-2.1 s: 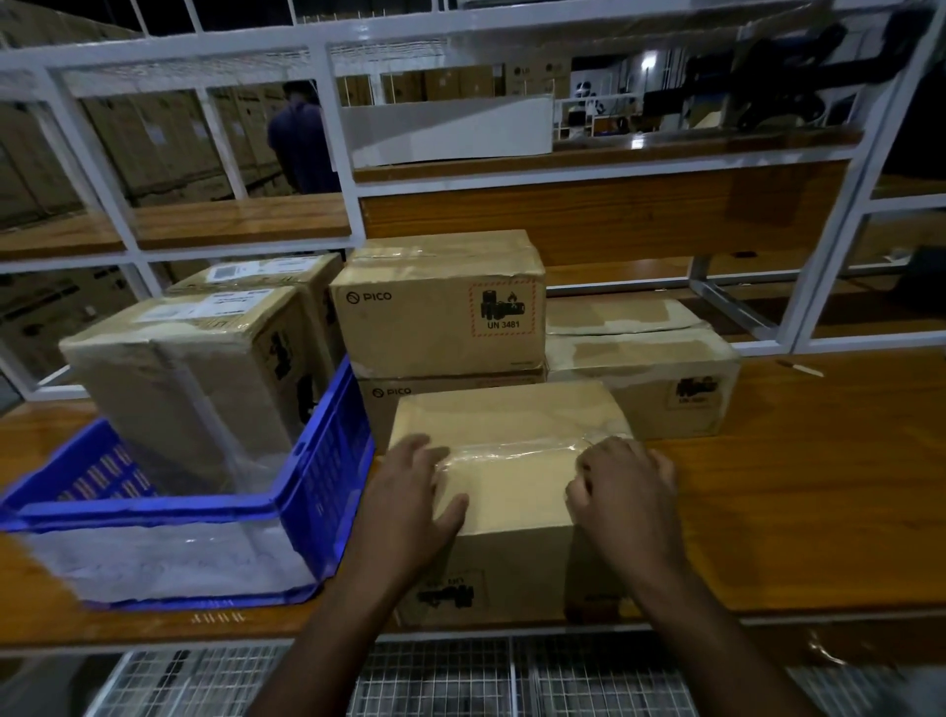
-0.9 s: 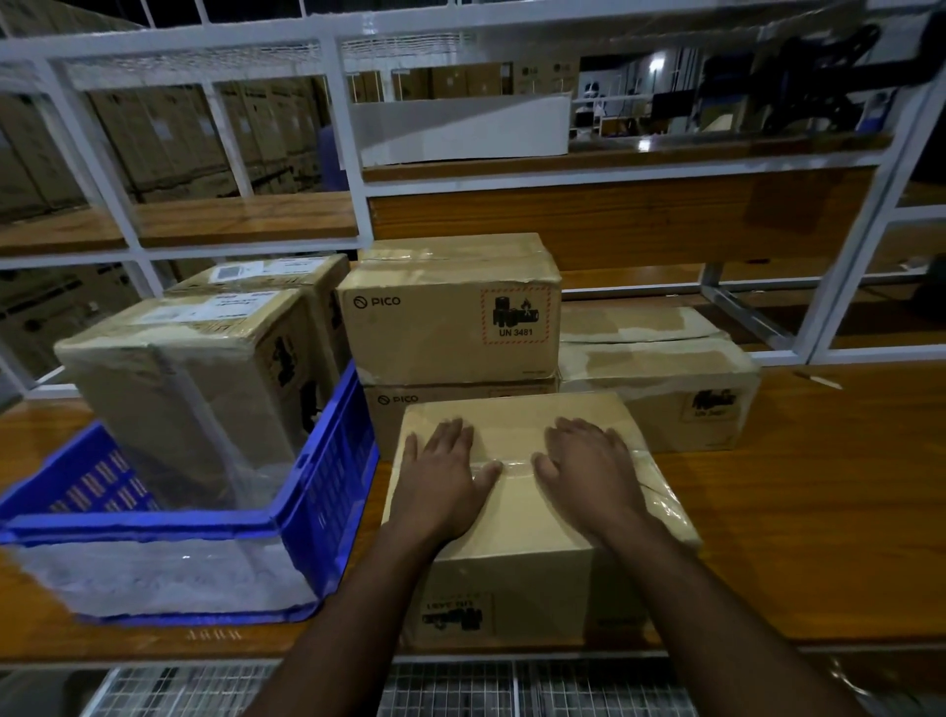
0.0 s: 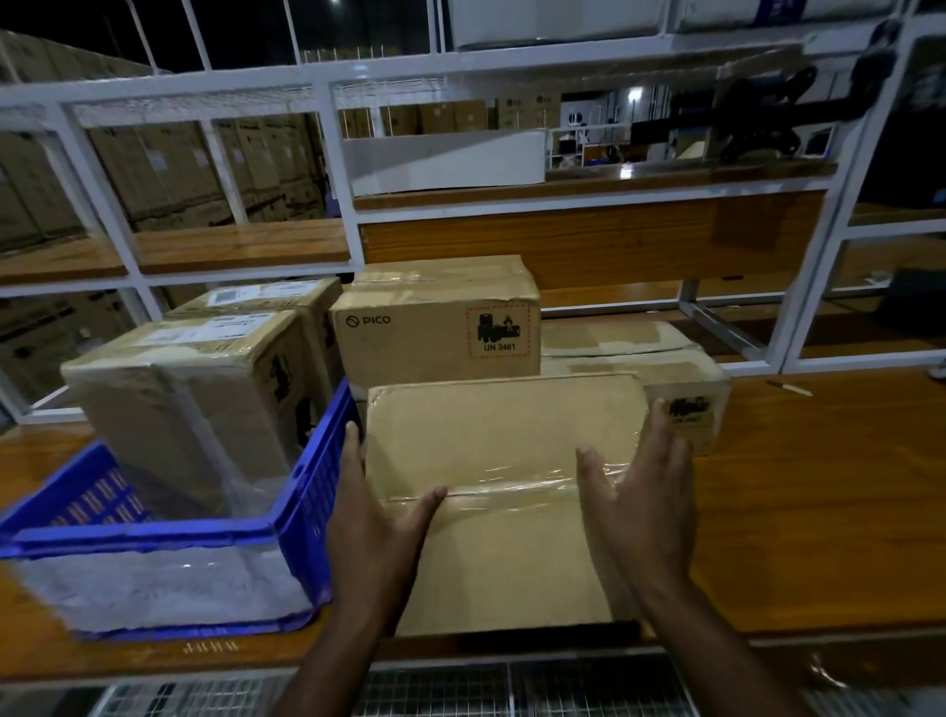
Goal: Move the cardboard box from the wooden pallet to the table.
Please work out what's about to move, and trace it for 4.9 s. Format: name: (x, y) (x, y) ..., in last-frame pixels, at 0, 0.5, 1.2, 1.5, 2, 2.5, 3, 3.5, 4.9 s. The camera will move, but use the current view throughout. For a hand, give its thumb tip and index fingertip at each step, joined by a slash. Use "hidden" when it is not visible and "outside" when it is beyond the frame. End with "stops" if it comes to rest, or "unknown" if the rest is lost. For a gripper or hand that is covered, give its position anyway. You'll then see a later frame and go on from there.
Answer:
taped PICO cardboard box: (506, 503) (501, 493) (506, 488) (504, 487) (503, 489) (501, 477) (509, 511) (507, 507) (498, 469)
left hand: (444, 485)/(347, 418) (442, 518)/(337, 440) (477, 434)/(472, 403) (479, 431)/(480, 404) (439, 421)/(404, 385) (436, 467)/(369, 415) (413, 524)/(376, 497) (421, 523)/(376, 509) (497, 420)/(471, 393)
right hand: (582, 448)/(662, 397) (598, 454)/(655, 420) (488, 428)/(485, 429) (482, 415)/(487, 427) (523, 398)/(538, 386) (560, 398)/(618, 361) (603, 485)/(633, 493) (598, 484)/(634, 476) (514, 371)/(511, 377)

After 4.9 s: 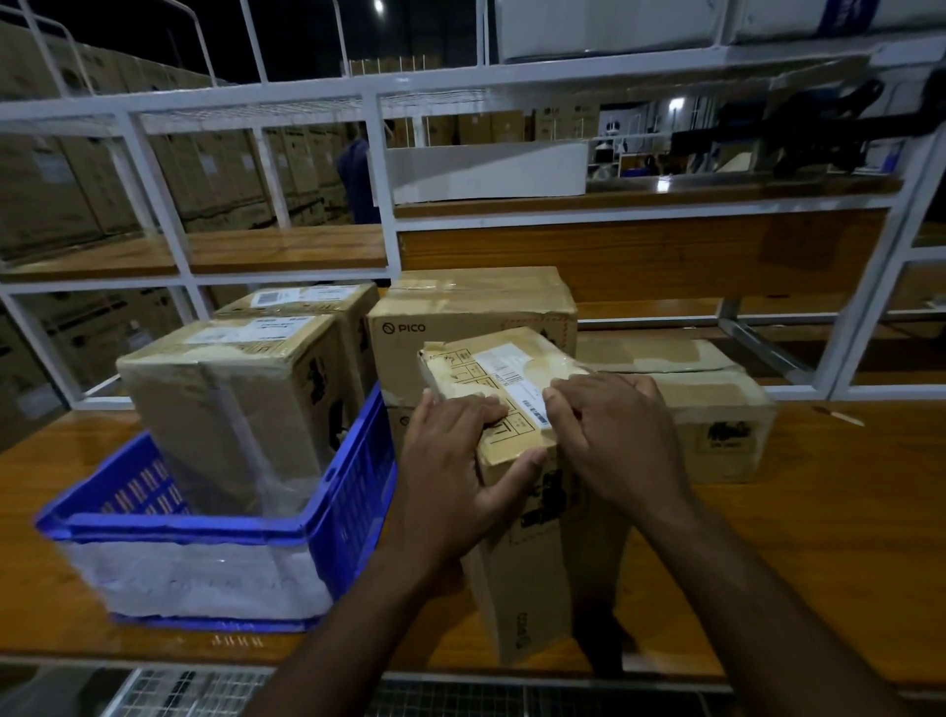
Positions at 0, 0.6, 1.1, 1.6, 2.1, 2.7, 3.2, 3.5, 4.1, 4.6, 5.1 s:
taped PICO cardboard box: (532, 488) (540, 486) (539, 494) (546, 461) (560, 596) (549, 560) (540, 555) (543, 542) (544, 539) (539, 544) (619, 520)
left hand: (534, 439)/(506, 408) (491, 461)/(457, 394) (482, 567)/(498, 542) (493, 623)/(489, 539) (450, 565)/(435, 472) (505, 475)/(490, 411) (545, 495)/(459, 387) (556, 531)/(454, 380) (551, 528)/(475, 405) (530, 500)/(458, 395) (478, 585)/(499, 601)
right hand: (553, 389)/(548, 394) (612, 427)/(626, 382) (606, 550)/(601, 554) (700, 506)/(683, 480) (684, 492)/(648, 392) (605, 422)/(586, 412) (568, 399)/(561, 375) (561, 405)/(547, 375) (557, 412)/(541, 403) (524, 421)/(520, 401) (684, 412)/(677, 389)

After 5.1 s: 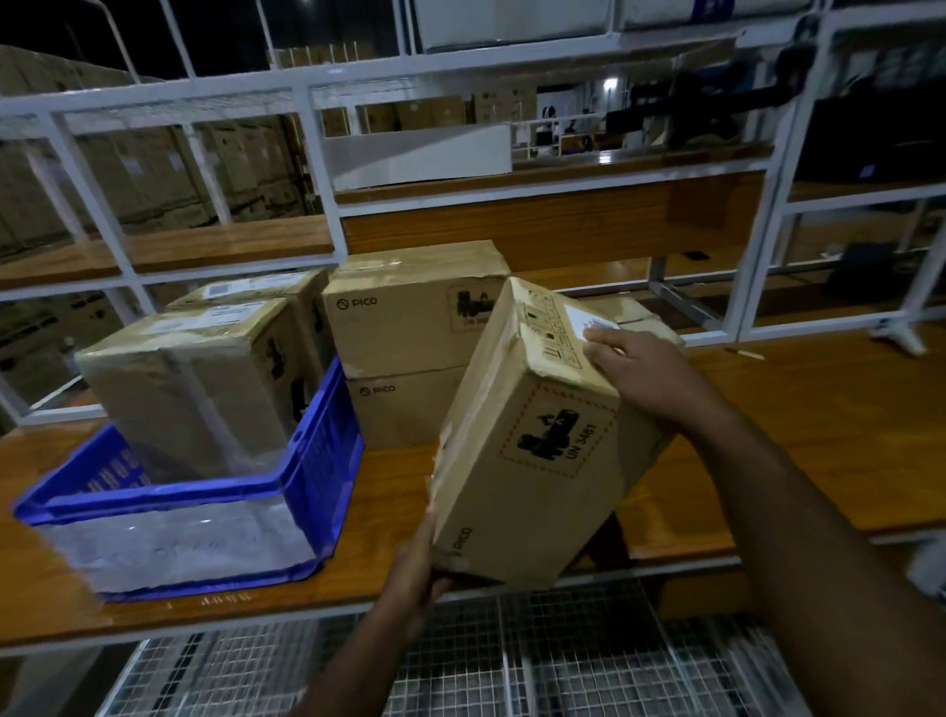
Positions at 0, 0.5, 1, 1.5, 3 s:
taped PICO cardboard box: (547, 436) (624, 445) (676, 384) (664, 311) (601, 280)
left hand: (439, 508)/(459, 523) (493, 454)/(506, 441) (594, 374)/(557, 344) (584, 330)/(558, 289) (576, 314)/(563, 265)
right hand: (584, 338)/(583, 324) (783, 416)/(753, 424) (870, 341)/(815, 381) (823, 261)/(777, 277) (620, 290)/(641, 251)

